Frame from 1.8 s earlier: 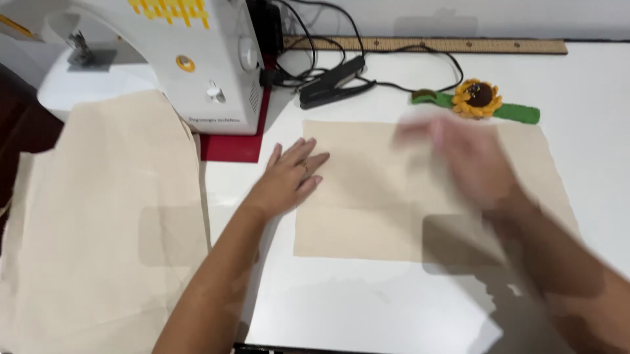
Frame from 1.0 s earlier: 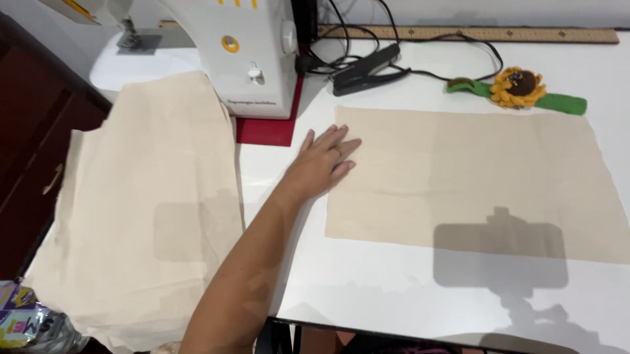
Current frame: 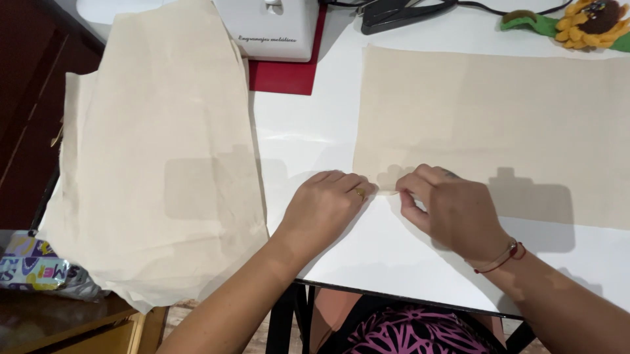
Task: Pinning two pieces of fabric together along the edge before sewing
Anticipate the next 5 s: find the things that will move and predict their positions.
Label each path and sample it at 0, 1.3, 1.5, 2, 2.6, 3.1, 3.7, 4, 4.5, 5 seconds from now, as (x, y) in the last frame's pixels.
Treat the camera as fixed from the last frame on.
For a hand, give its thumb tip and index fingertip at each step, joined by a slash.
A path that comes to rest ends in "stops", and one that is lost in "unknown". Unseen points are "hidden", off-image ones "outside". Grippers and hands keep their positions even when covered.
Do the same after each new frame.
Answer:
beige rectangular fabric: (512, 133) (497, 133) (496, 131) (494, 131) (496, 132) (491, 130) (483, 129) (486, 131) (489, 133) (494, 132)
left hand: (361, 201)/(364, 193) (359, 195)/(354, 199) (357, 194)/(352, 200) (354, 192)/(347, 198) (337, 191)/(340, 172) (384, 236)/(369, 195) (405, 245)/(374, 197) (410, 256)/(385, 199) (424, 260)/(403, 204) (438, 265)/(420, 208)
right hand: (403, 196)/(410, 196) (385, 197)/(395, 202) (387, 197)/(396, 202) (387, 197)/(397, 203) (387, 199)/(398, 204) (382, 196)/(397, 201) (407, 201)/(410, 203) (413, 210)/(417, 203) (422, 210)/(431, 210) (435, 214)/(445, 213)

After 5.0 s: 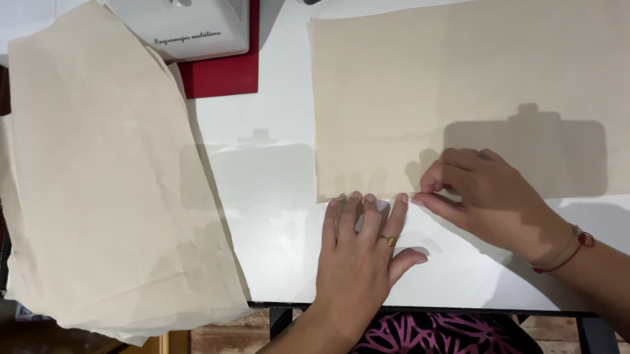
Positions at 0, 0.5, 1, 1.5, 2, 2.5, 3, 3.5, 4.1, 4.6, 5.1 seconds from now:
beige rectangular fabric: (472, 96) (488, 98) (500, 98) (504, 98) (510, 93) (511, 88) (513, 91) stops
left hand: (429, 255)/(400, 196) (449, 257)/(422, 193) (460, 254)/(428, 193) (486, 257)/(448, 191) (500, 255)/(464, 191) (504, 244)/(484, 185) (523, 246)/(507, 184) (542, 252)/(512, 184) (577, 257)/(534, 183) (597, 262)/(551, 183) (608, 251)/(577, 180)
right hand: (420, 197)/(431, 194) (442, 195)/(458, 193) (458, 195)/(463, 194) (476, 195)/(478, 193) (498, 191)/(500, 191) (514, 190)/(518, 185) (516, 191)/(523, 186) (530, 189)/(536, 182) (566, 185)/(569, 180) (584, 188)/(579, 184) (597, 192)/(596, 185)

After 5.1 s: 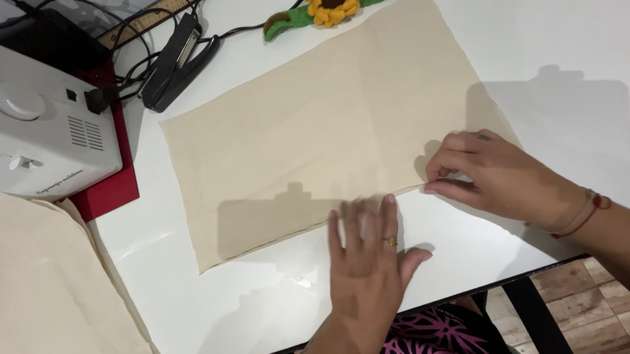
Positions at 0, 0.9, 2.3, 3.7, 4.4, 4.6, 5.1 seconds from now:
beige rectangular fabric: (327, 136) (327, 133) (311, 141) (306, 143) (310, 144) (310, 144) (266, 166)
left hand: (436, 247)/(388, 196) (470, 238)/(421, 183) (524, 219)/(470, 158) (541, 204)/(492, 157) (461, 291)/(449, 224) (320, 302)/(318, 270) (214, 294)/(215, 273)
right hand: (430, 191)/(432, 183) (463, 170)/(462, 166) (506, 146)/(506, 140) (531, 133)/(528, 120) (536, 157)/(525, 133) (426, 220)/(398, 196) (239, 279)/(223, 269)

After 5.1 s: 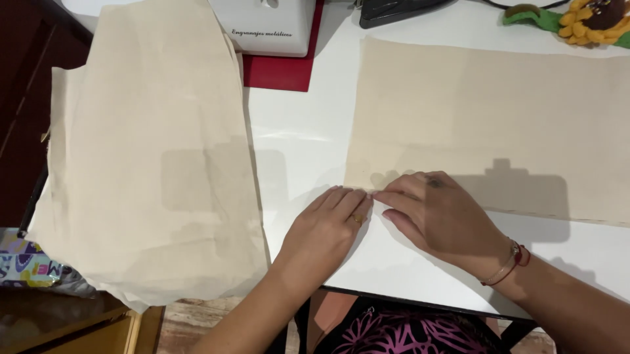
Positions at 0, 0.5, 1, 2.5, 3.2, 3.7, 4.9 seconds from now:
beige rectangular fabric: (507, 128) (502, 127) (501, 125) (499, 128) (536, 128) (524, 131) (524, 131)
left hand: (356, 215)/(371, 197) (346, 189)/(358, 196) (361, 183)/(353, 184) (399, 231)/(388, 186) (410, 258)/(416, 189) (407, 255)/(416, 190) (415, 248)/(416, 189)
right hand: (389, 215)/(375, 198) (389, 194)/(383, 190) (384, 189)/(386, 192) (409, 193)/(429, 198) (438, 196)/(451, 202) (605, 16)/(602, 13) (453, 124)/(453, 118)

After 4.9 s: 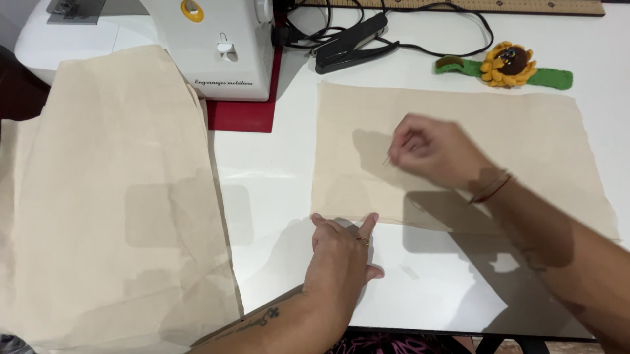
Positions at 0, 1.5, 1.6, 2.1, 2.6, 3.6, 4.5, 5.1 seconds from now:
beige rectangular fabric: (458, 159) (443, 153) (442, 154) (445, 156) (454, 157) (454, 165) (452, 172) (452, 172)
black-headed sewing pin: (387, 159) (357, 210) (354, 213) (351, 213) (353, 217) (355, 225) stops
left hand: (378, 273)/(374, 215) (362, 260)/(342, 209) (362, 260)/(343, 208) (369, 259)/(345, 211) (374, 258)/(348, 216) (357, 261)/(338, 220) (345, 274)/(318, 230) (345, 273)/(315, 228)
right hand: (398, 155)/(397, 149) (382, 215)/(379, 222) (381, 214)/(379, 224) (376, 209)/(376, 225) (379, 212)/(368, 216) (375, 230)/(368, 219) (442, 168)/(419, 153) (523, 63)/(517, 55)

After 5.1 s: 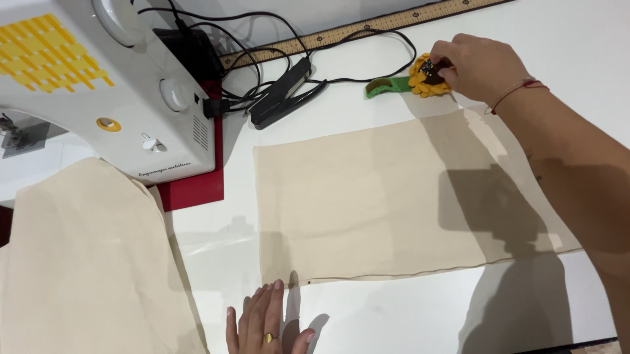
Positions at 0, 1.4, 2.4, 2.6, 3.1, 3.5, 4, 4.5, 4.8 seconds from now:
beige rectangular fabric: (404, 197) (404, 197) (404, 197) (404, 197) (404, 197) (390, 195) (393, 194) stops
left hand: (312, 326)/(278, 284) (295, 331)/(278, 294) (305, 319)/(280, 279) (298, 317)/(277, 281) (335, 331)/(315, 299) (349, 323)/(329, 291) (365, 325)/(331, 284) (378, 332)/(346, 278) (394, 333)/(356, 278)
right hand: (446, 66)/(438, 60) (441, 62)/(443, 55) (434, 45)/(427, 52) (397, 162)/(393, 170) (382, 233)/(377, 240) (348, 288)/(356, 279) (354, 281)/(361, 283) (383, 280)/(386, 275) (388, 276)/(394, 273)

